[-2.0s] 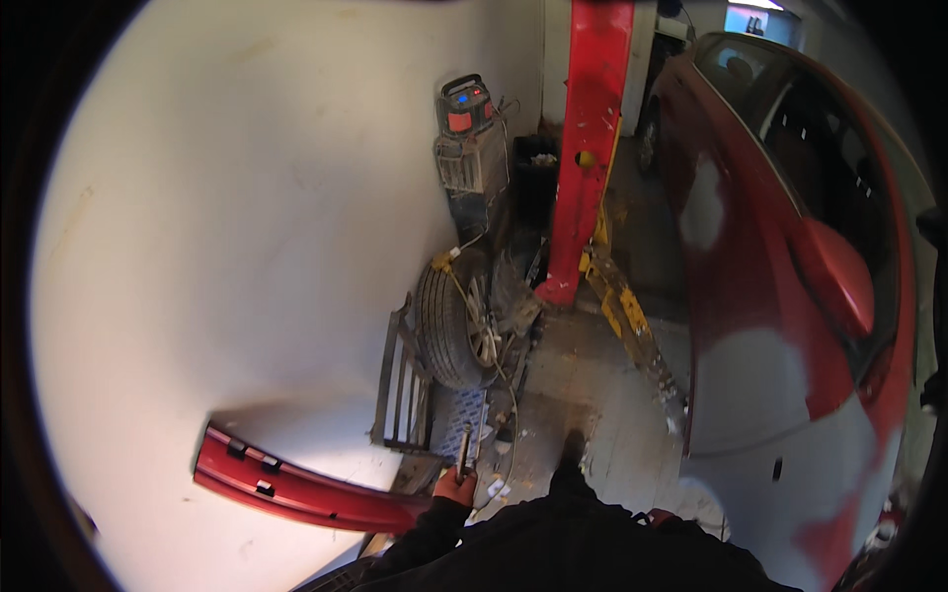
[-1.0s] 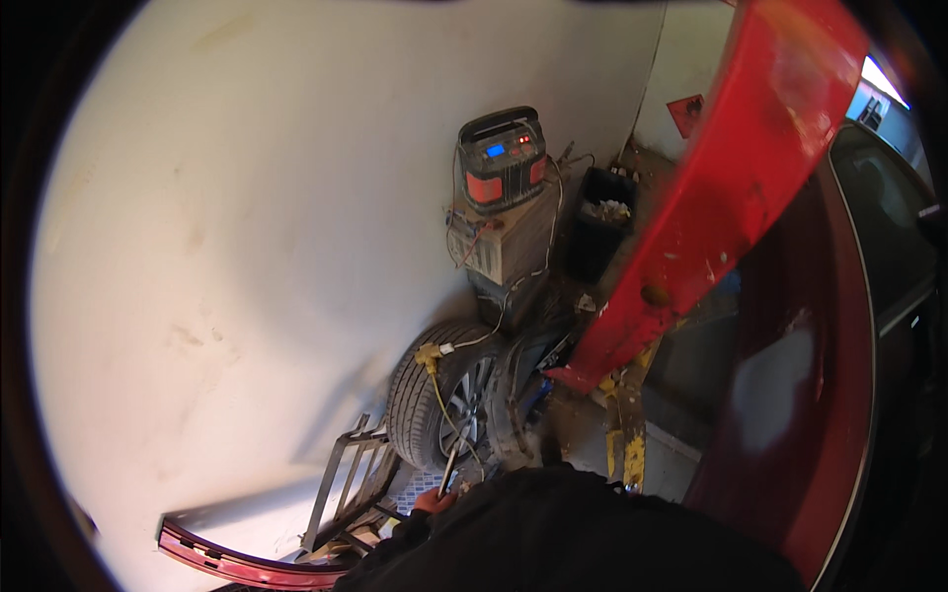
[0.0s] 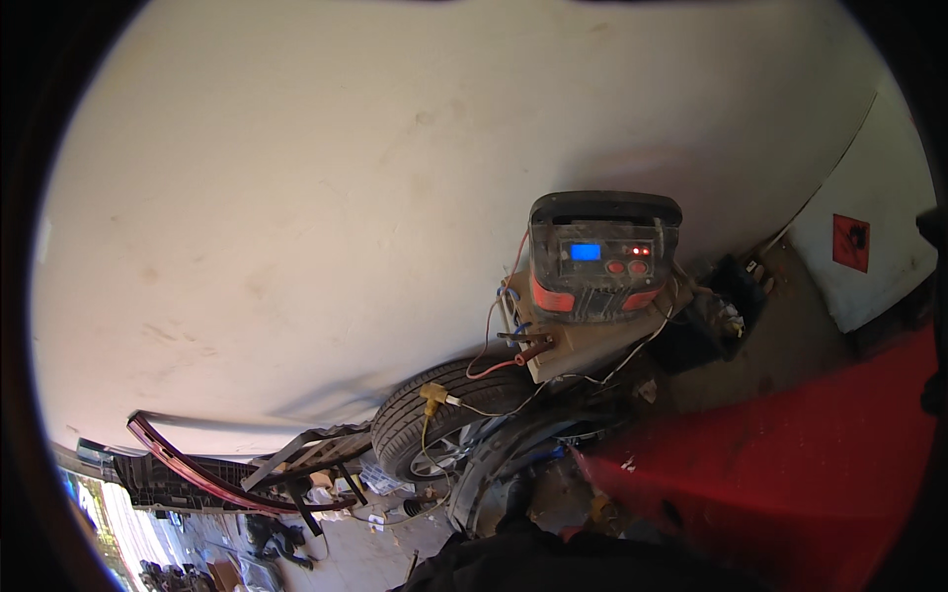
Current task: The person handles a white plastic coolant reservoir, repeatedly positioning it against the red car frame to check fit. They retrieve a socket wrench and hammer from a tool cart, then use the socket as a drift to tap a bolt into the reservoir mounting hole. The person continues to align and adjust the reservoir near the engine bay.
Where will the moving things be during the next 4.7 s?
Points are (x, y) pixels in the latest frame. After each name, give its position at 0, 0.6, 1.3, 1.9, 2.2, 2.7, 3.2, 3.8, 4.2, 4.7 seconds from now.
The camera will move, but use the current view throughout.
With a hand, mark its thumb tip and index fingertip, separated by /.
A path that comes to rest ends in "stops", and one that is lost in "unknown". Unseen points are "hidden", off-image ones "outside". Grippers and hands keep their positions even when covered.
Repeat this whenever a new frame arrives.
steel socket extension bar: (412, 564) (418, 573) (372, 585) outside outside outside outside outside outside hidden
left hand: (419, 534)/(416, 536) (421, 581)/(419, 579) outside outside outside outside outside outside outside unknown
right hand: (554, 531)/(560, 528) (567, 516)/(574, 510) (454, 507)/(458, 495) (326, 534)/(328, 525) (269, 530)/(272, 524) (239, 547)/(240, 543) (216, 579)/(216, 577) unknown

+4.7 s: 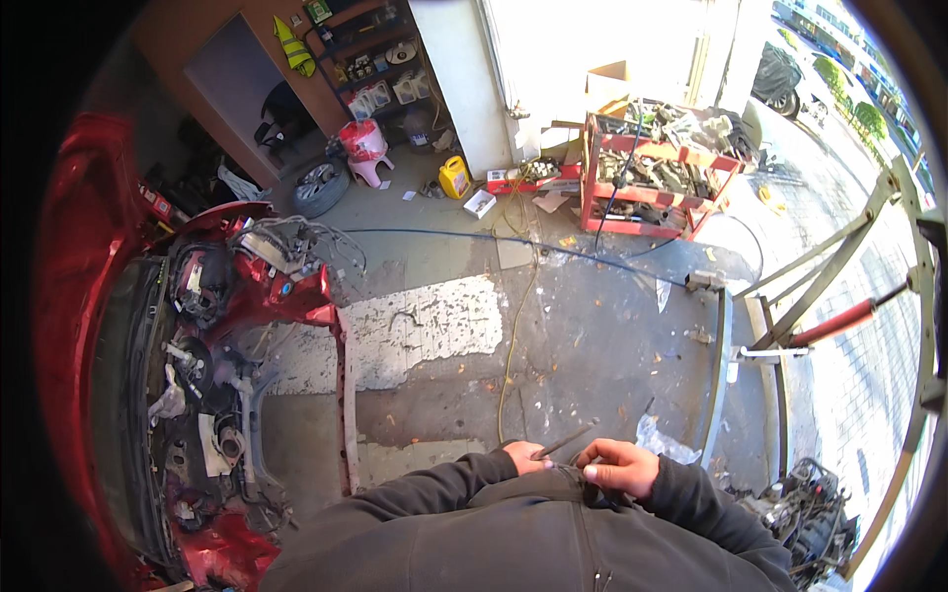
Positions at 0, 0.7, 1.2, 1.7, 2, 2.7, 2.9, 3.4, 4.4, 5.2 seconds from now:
steel socket extension bar: (563, 441) (493, 304) (524, 149) (596, 58) (608, 30) (608, 38) (610, 40) (613, 52) (597, 59) (599, 60)
flat yellow and white cardboard box: hidden (567, 129) (567, 129) (567, 129) (580, 127) (577, 97) (577, 100) (586, 97) stops
left hand: (549, 465)/(543, 464) (485, 319)/(477, 324) (531, 154)/(531, 165) (565, 71)/(568, 73) (569, 143)/(570, 136) (563, 108)/(568, 101) (557, 122)/(560, 118) (525, 170)/(522, 177) (602, 54)/(602, 64) (597, 63)/(587, 66)
right hand: (590, 471)/(583, 471) (668, 345)/(675, 355) (618, 174)/(618, 175) (581, 62)/(583, 63) (593, 41)/(592, 43) (593, 53)/(591, 51) (593, 55)/(590, 53) (591, 56)/(590, 59) (606, 76)/(609, 82) (659, 105)/(667, 108)

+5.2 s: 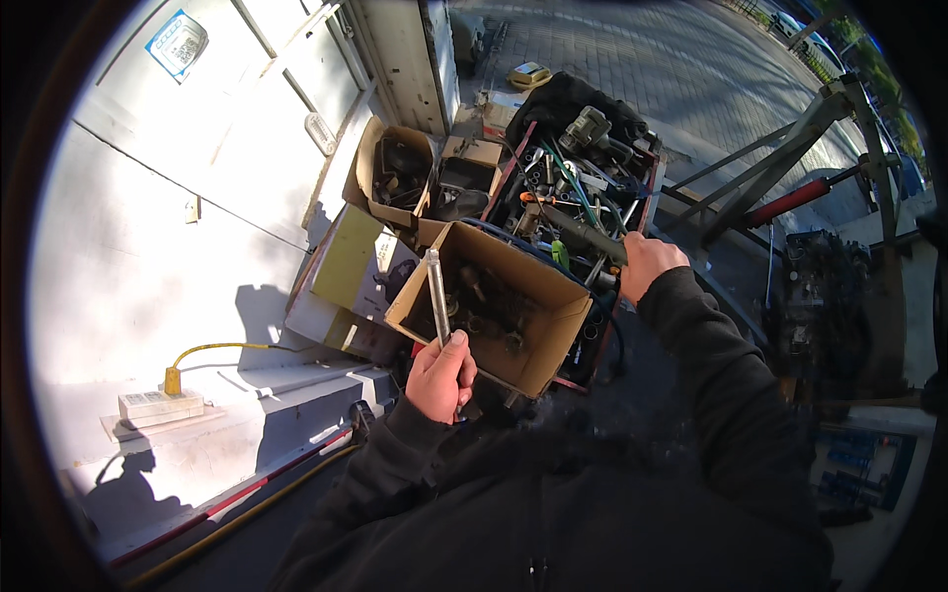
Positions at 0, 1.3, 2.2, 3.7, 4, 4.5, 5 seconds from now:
steel socket extension bar: (440, 314) (698, 330) (817, 396) hidden (791, 548) (769, 578) (758, 591)
ball-peen hammer with black handle: (584, 234) (851, 367) (773, 503) hidden (753, 511) (791, 518) (792, 545)
left hand: (458, 331)/(462, 365) (691, 347)/(691, 374) (816, 394)/(810, 393) (808, 509)/(806, 508) (798, 543)/(799, 540) (778, 575)/(779, 571) (762, 589)/(761, 585)
right hand: (628, 266)/(635, 254) (784, 425)/(788, 425) (755, 500)/(744, 505) (750, 506)/(742, 504) (765, 496)/(761, 491) (798, 509)/(798, 503) (797, 534)/(799, 531)

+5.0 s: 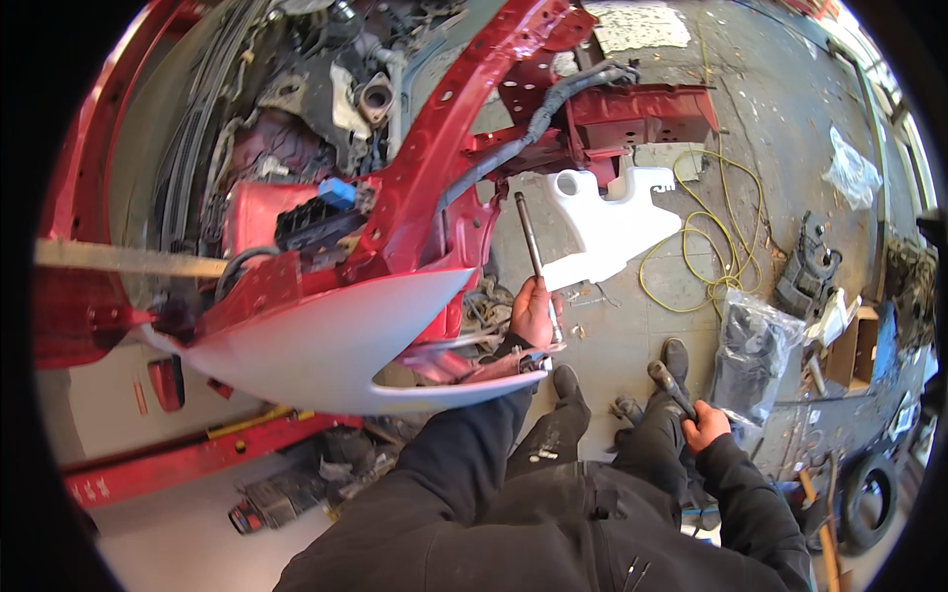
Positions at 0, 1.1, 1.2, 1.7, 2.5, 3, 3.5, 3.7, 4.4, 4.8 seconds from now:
steel socket extension bar: (536, 266) (559, 278) (557, 274) (547, 286) (542, 258) stops
ball-peen hammer with black handle: (673, 391) (601, 306) (602, 299) (615, 337) (598, 317) (582, 374) (569, 306) (583, 341) (575, 329) (580, 338)
left hand: (543, 279)/(556, 282) (550, 252)/(561, 248) (545, 257)/(560, 246) (531, 278)/(531, 245) (564, 246)/(539, 251) (561, 246)/(536, 251) stops
right hand: (685, 418)/(695, 422) (554, 298)/(566, 274) (556, 296)/(567, 270) (561, 327)/(567, 321) (586, 328)/(587, 328) (556, 338)/(560, 338) (556, 320)/(561, 320) (560, 331)/(566, 329) (564, 331)/(570, 332) (555, 322)/(563, 318)

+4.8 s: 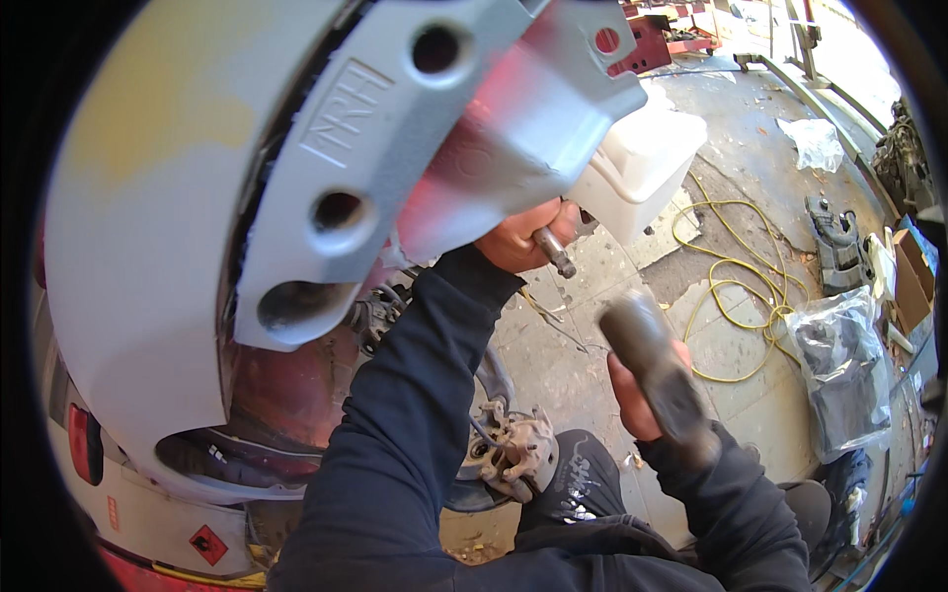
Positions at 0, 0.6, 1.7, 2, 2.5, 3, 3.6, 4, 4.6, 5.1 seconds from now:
steel socket extension bar: (542, 237) (559, 233) (558, 229) (530, 245) (545, 267) (593, 249) (565, 263) (560, 275) (540, 247) (542, 234)
ball-peen hammer with black handle: (658, 382) (633, 327) (763, 420) (677, 361) (754, 394) (721, 352) (668, 290) (637, 282) (721, 401) (630, 325)
left hand: (567, 203)/(533, 218) (576, 198)/(546, 217) (578, 202)/(547, 220) (545, 219)/(518, 236) (564, 236)/(541, 242) (608, 247)/(587, 261) (531, 230)/(532, 204) (598, 245)/(565, 258) (568, 206)/(536, 228) (566, 197)/(534, 222)
right hand: (608, 369)/(619, 360) (617, 347)/(620, 349) (683, 353)/(679, 370) (618, 343)/(618, 356) (739, 409)/(754, 406) (728, 383)/(735, 384) (606, 326)/(613, 294) (578, 325)/(584, 304) (665, 377)/(674, 398) (612, 360)/(621, 372)

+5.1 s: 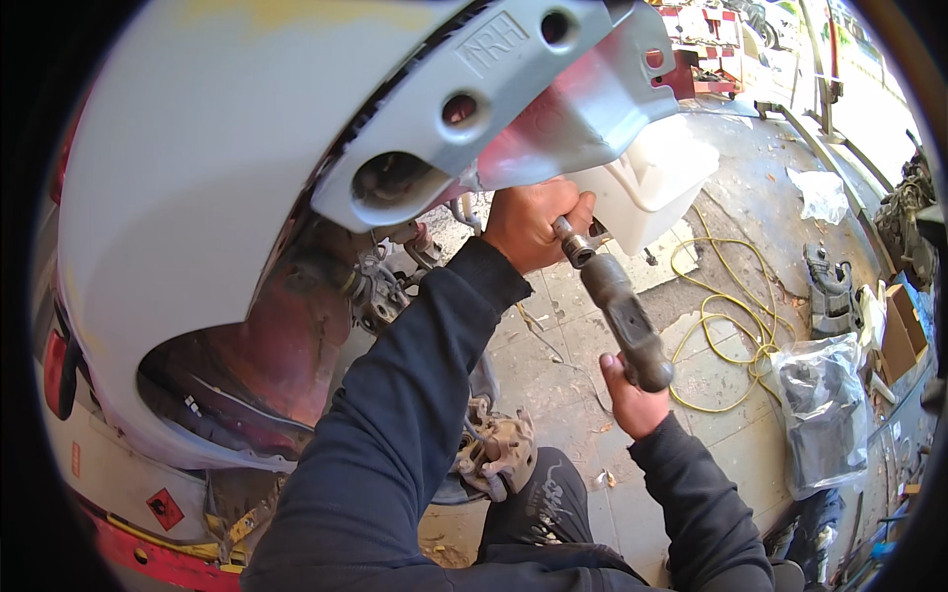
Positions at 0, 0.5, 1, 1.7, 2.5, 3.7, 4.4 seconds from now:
steel socket extension bar: (561, 228) (566, 242) (549, 222) (554, 232) (573, 234) (576, 253) (478, 265)
ball-peen hammer with black handle: (628, 329) (703, 357) (678, 358) (672, 373) (667, 339) (709, 344) (749, 440)
left hand: (589, 197)/(556, 215) (592, 211)/(565, 224) (577, 193)/(545, 211) (586, 203)/(555, 218) (597, 201)/(569, 218) (613, 240)/(582, 253) (512, 230)/(521, 268)
right hand: (607, 359)/(613, 373) (638, 365)/(643, 386) (630, 384)/(639, 404) (626, 388)/(633, 401) (635, 385)/(649, 403) (740, 372)/(750, 376) (760, 463)/(771, 456)

